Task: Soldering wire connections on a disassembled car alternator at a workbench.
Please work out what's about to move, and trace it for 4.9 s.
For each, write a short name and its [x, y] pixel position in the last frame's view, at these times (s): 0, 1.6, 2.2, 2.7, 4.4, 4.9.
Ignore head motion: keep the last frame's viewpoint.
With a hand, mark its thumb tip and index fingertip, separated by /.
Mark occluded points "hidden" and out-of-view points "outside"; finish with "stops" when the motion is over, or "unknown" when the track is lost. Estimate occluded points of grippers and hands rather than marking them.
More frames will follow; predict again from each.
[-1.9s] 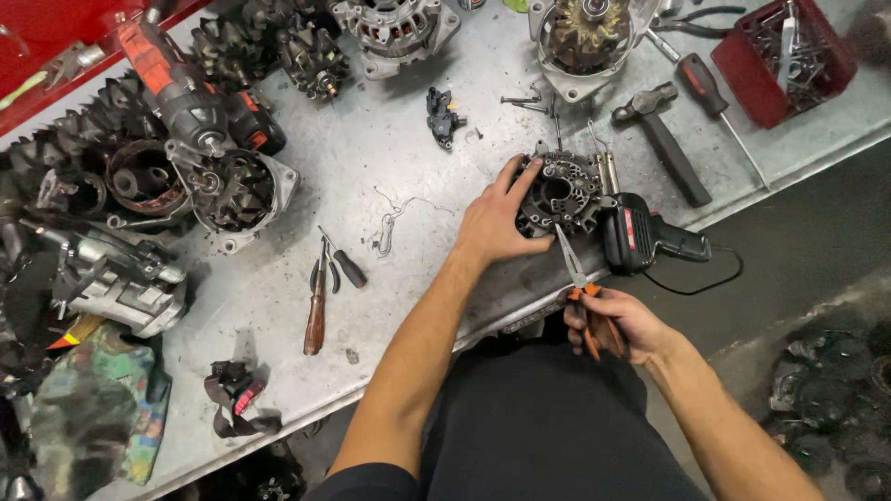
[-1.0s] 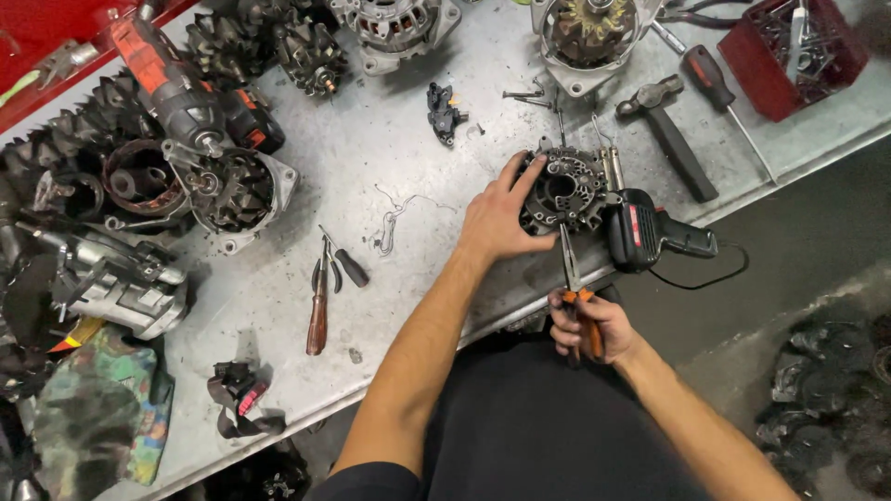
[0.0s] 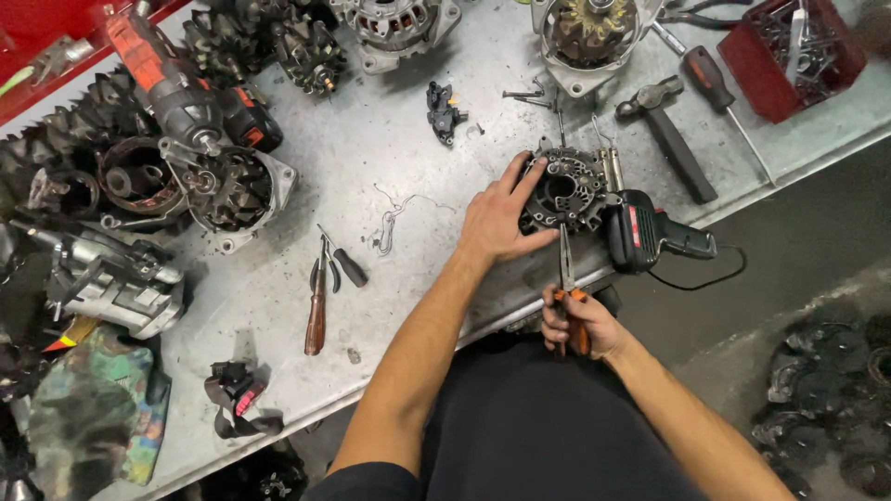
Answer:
orange-handled needle-nose pliers: [569, 294] [507, 275] [531, 275] stops
bundle of solder wire: [387, 230] hidden [445, 291] [492, 280] [485, 248] [514, 238]
left hand: [559, 237]/[545, 160] [392, 235]/[378, 220] [440, 299]/[459, 281] [500, 274]/[517, 277] [483, 256]/[497, 246] [526, 239]/[535, 228]
right hand: [565, 297]/[548, 301] [513, 320]/[516, 267] [735, 306]/[722, 250] unknown

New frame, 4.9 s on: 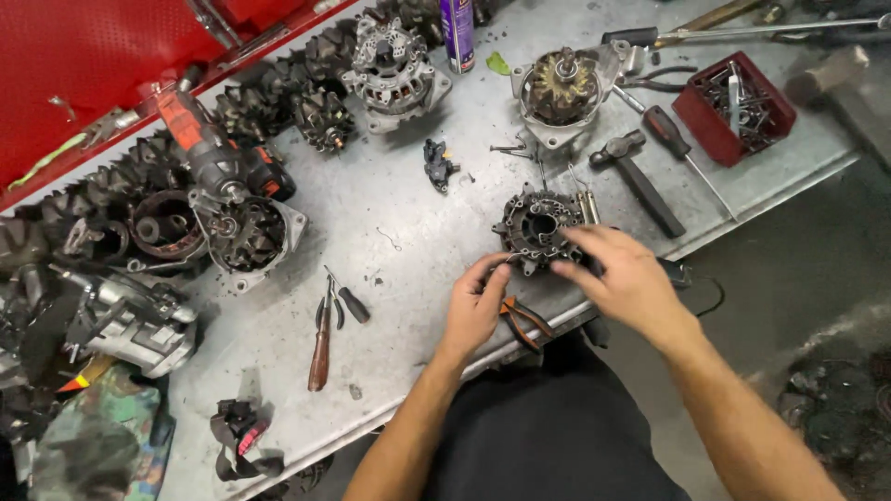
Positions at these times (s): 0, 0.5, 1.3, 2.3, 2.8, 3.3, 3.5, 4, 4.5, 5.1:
dark alternator housing with rectifier: [539, 230] [539, 230] [542, 227] [545, 210] [528, 212] [523, 198] stops
black soldering gun: [596, 245] [596, 245] [614, 263] [712, 294] [685, 304] [673, 303] [658, 286] [681, 310] [660, 297] [641, 310]
bundle of solder wire: [496, 267] [500, 286] hidden hidden hidden [469, 253] [467, 266] [468, 258] [465, 262] [467, 278]
left hand: [506, 267]/[513, 257] [500, 292]/[508, 280] [537, 269]/[498, 231] [533, 250]/[510, 185] [526, 249]/[486, 209] [473, 252]/[478, 258] [472, 267]/[477, 258] [472, 263]/[473, 244] [473, 263]/[472, 238] [474, 276]/[478, 254]
right hand: [563, 269]/[563, 240] [559, 237]/[569, 231] [644, 283]/[638, 240] [654, 323]/[678, 286] [626, 336]/[648, 328] [616, 369]/[620, 317] [624, 324]/[616, 266] [631, 339]/[622, 344] [625, 334]/[611, 295] [611, 350]/[605, 318]

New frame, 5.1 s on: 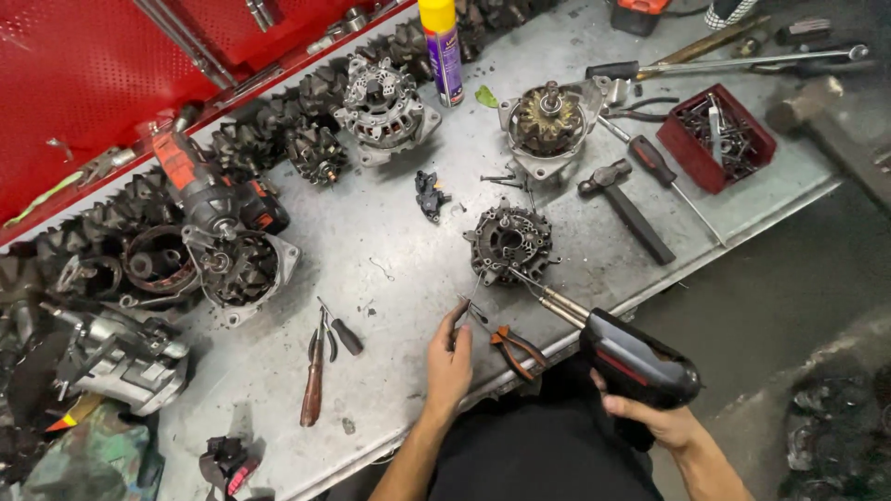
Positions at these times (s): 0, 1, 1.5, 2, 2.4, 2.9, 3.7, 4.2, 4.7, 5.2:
black soldering gun: [635, 359] [619, 355] [618, 354] [616, 356] [616, 357] [617, 358] [617, 359] stops
right hand: [606, 402]/[599, 367] [589, 397]/[584, 360] [589, 398]/[583, 359] [588, 399]/[582, 364] [592, 401]/[584, 358] [591, 402]/[582, 364] [591, 404]/[583, 364] [590, 403]/[583, 364] [596, 403]/[591, 371] [597, 404]/[590, 371]

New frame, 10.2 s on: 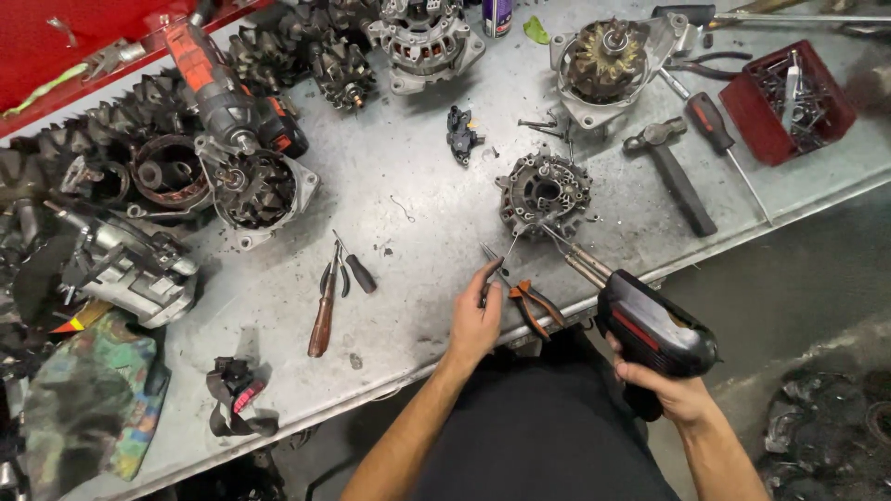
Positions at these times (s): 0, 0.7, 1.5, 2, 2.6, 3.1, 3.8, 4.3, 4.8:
black soldering gun: [653, 324] [673, 260] [627, 178] [616, 270] [615, 281] [609, 278] [607, 270] stops
bundle of solder wire: [489, 281] [478, 247] [461, 193] [436, 224] [444, 230] [447, 235] stops
left hand: [497, 284]/[503, 260] [484, 242]/[491, 232] [469, 189]/[476, 183] [446, 219]/[446, 203] [455, 223]/[454, 207] [459, 228]/[460, 212] [462, 232]/[465, 213] stops
right hand: [619, 369]/[614, 331] [602, 284]/[619, 262] [569, 231]/[580, 211] [581, 310]/[579, 281] [587, 320]/[587, 288] [580, 316]/[575, 290] [568, 305]/[568, 297] stops

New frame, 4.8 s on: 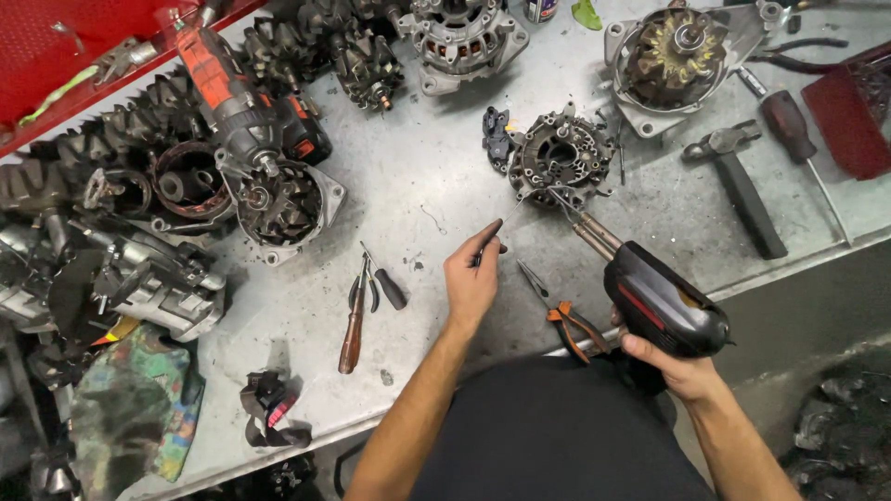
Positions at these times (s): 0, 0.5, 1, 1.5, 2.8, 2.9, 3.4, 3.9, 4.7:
right hand: [612, 334]/[613, 330] [609, 333]/[609, 329] [609, 333]/[608, 324] [615, 341]/[616, 321] [611, 341]/[617, 320] [610, 342]/[616, 319] [610, 343]/[616, 314] [608, 346]/[619, 310] [605, 344]/[611, 320]

